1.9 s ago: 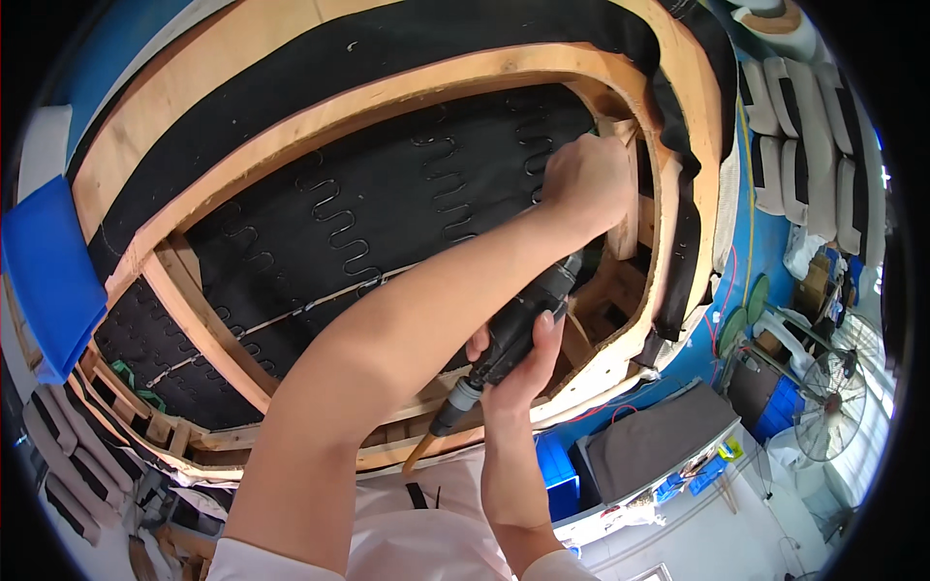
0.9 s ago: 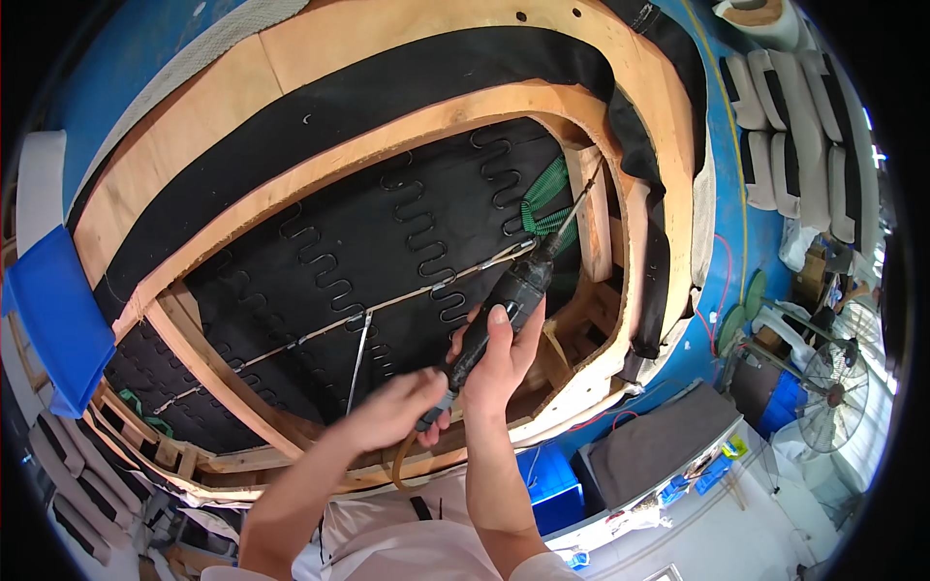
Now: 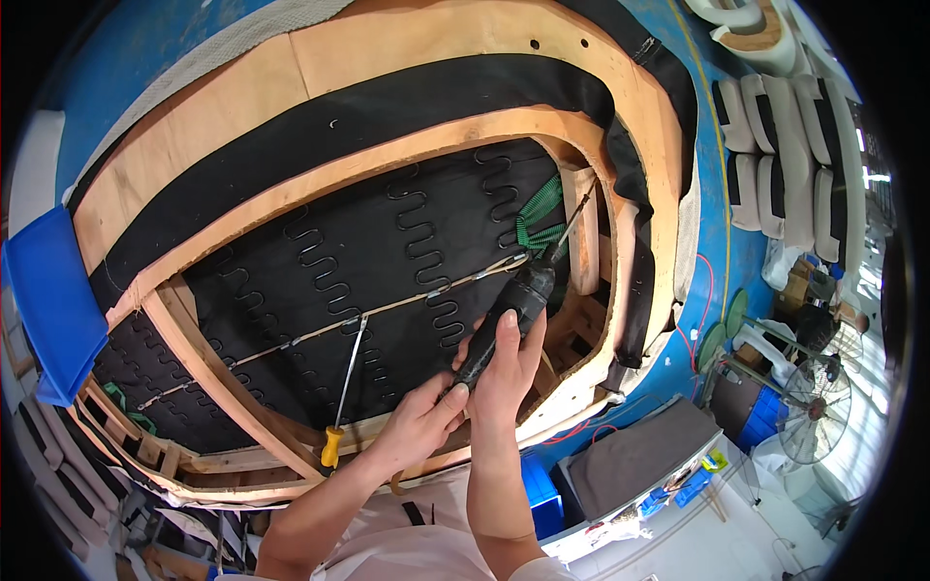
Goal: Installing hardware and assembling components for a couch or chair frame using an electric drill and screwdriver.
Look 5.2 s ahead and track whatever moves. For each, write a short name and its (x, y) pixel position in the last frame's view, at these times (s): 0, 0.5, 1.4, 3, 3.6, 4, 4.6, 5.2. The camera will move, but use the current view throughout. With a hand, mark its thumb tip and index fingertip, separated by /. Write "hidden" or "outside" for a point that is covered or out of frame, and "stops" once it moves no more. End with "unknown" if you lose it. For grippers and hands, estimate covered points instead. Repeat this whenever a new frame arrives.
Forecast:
long brass screw: (593, 186) (596, 205) (594, 211) (592, 217) (588, 214) (586, 215) (588, 217) hidden
right hand: (510, 310)/(520, 293) (515, 319)/(516, 310) (514, 325)/(513, 317) unknown

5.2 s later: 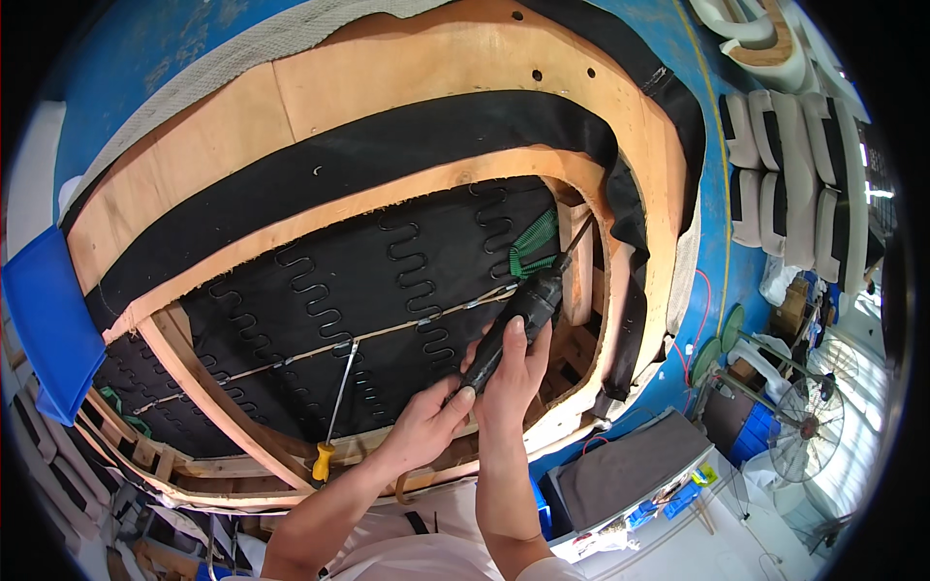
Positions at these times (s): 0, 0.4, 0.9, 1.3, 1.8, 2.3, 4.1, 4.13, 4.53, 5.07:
black electric drill: (522, 312) (523, 312) (522, 307) (479, 313) (633, 476) (587, 476) (510, 443) (507, 441) (497, 429) (496, 393)
long brass screw: hidden hidden hidden hidden hidden hidden (455, 346) (455, 343) (429, 309) (414, 277)
left hand: (469, 390)/(471, 407) (470, 388)/(471, 406) (471, 379)/(472, 396) (444, 391)/(442, 399) (429, 310)/(426, 307) (447, 282)/(447, 277) (449, 335)/(453, 340) (446, 329)/(451, 334) (423, 300)/(432, 312) (420, 282)/(433, 293)
right hand: (515, 316)/(521, 304) (517, 314)/(524, 301) (516, 306)/(524, 294) (461, 326)/(480, 315) (630, 483)/(644, 458) (578, 492)/(590, 464) (500, 464)/(517, 426) (497, 461)/(514, 421) (485, 453)/(505, 402) (487, 421)/(507, 357)

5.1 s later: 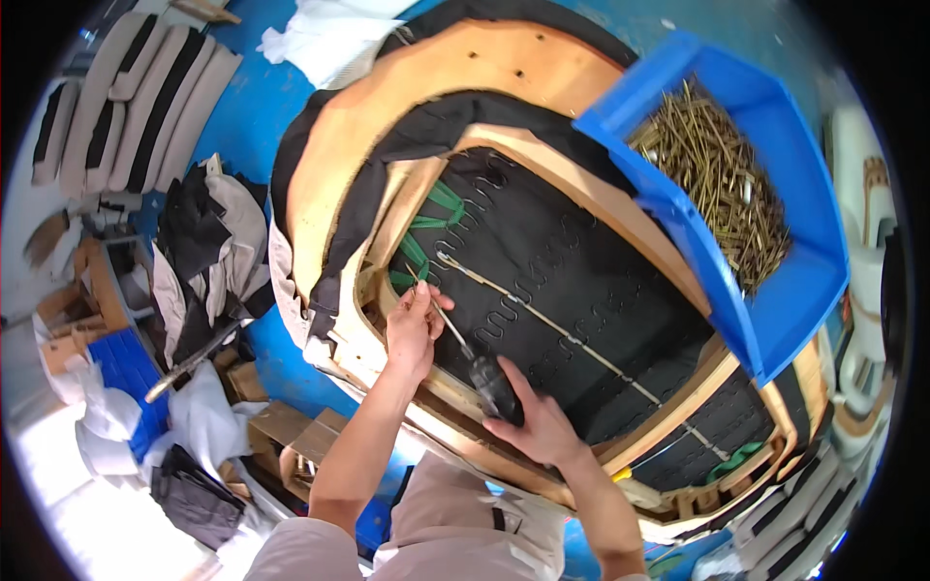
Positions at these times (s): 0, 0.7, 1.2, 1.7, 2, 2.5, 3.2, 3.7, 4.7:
black electric drill: (497, 394) (501, 349) (495, 341) (512, 345) (511, 342) (511, 346) (517, 320) (613, 200) (559, 241)
long brass screw: (416, 277) (419, 251) (412, 248) (437, 254) (434, 253) (439, 255) (446, 230) (554, 47) (495, 108)
left hand: (422, 282)/(435, 293) (417, 259)/(442, 261) (354, 165)/(350, 162) (392, 176)/(381, 168) (387, 172)/(377, 166) (388, 172)/(379, 168) (391, 145)/(379, 129) outside outside
right hand: (488, 422)/(508, 358) (491, 380)/(506, 312) (491, 369)/(504, 305) (504, 373)/(519, 311) (505, 371)/(519, 306) (504, 373)/(519, 310) (512, 350)/(527, 287) (588, 224)/(635, 158) (542, 267)/(581, 195)

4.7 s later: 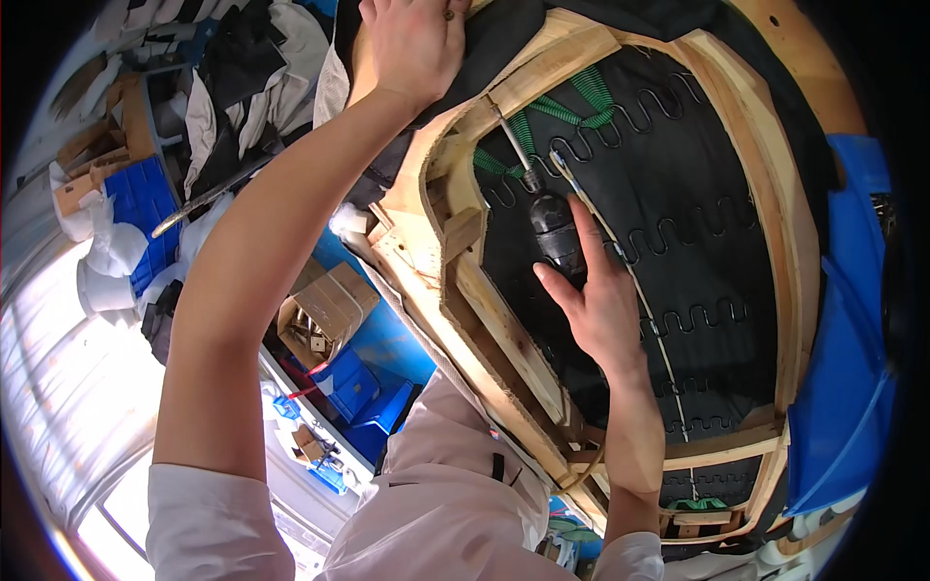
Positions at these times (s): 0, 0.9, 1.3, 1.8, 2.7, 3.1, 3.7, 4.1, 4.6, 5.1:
black electric drill: (558, 240) (535, 262) (527, 255) (523, 251) (526, 241) (484, 217) (531, 355) (529, 371) (513, 382) (516, 376)
long brass screw: (494, 107) (477, 150) (469, 146) hidden hidden hidden hidden hidden hidden hidden
left hand: outside (441, 47)/(431, 34) (438, 50)/(426, 39) (441, 52)/(426, 47) (435, 50)/(427, 36) (345, 49)/(331, 40) (392, 255)/(409, 257) (405, 260)/(410, 262) (428, 275)/(437, 273) (431, 273)/(439, 278)
right hand: (541, 266)/(581, 194) (519, 294)/(553, 225) (513, 288)/(547, 218) (508, 284)/(540, 217) (511, 274)/(544, 203) (488, 255)/(500, 176) (517, 398)/(536, 314) (516, 409)/(537, 337) (501, 422)/(518, 349) (508, 412)/(526, 338)

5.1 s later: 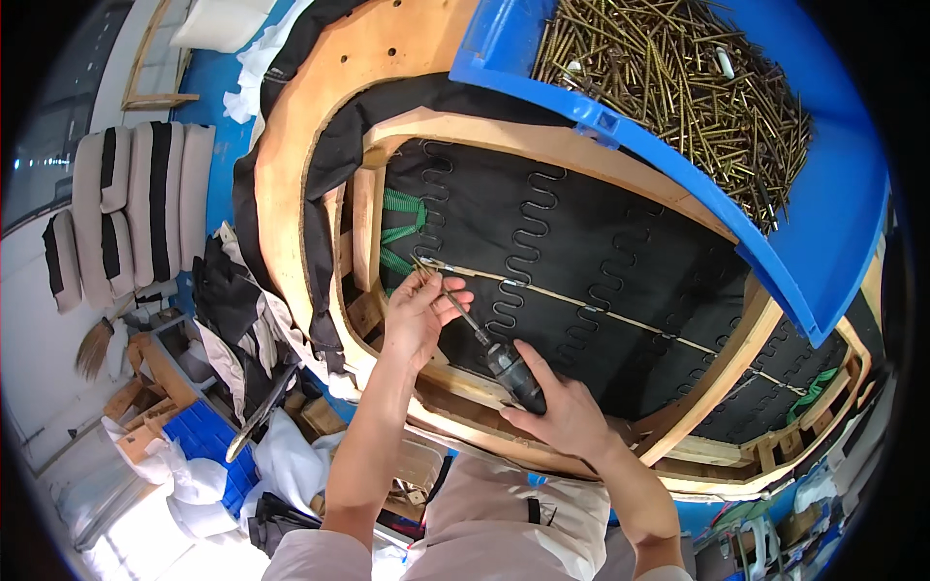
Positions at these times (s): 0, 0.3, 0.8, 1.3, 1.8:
black electric drill: (516, 378) (476, 325) (474, 301) (477, 313) (483, 327)
long brass screw: (423, 267) (358, 210) (378, 203) (386, 213) (398, 231)
left hand: (431, 275)/(439, 280) (370, 223)/(395, 225) (338, 261)/(360, 251) (324, 134)/(317, 104) (338, 153)/(328, 122)
right hand: (508, 413)/(525, 340) (476, 371)/(478, 285) (471, 342)/(475, 262) (478, 352)/(483, 282) (479, 364)/(486, 293)

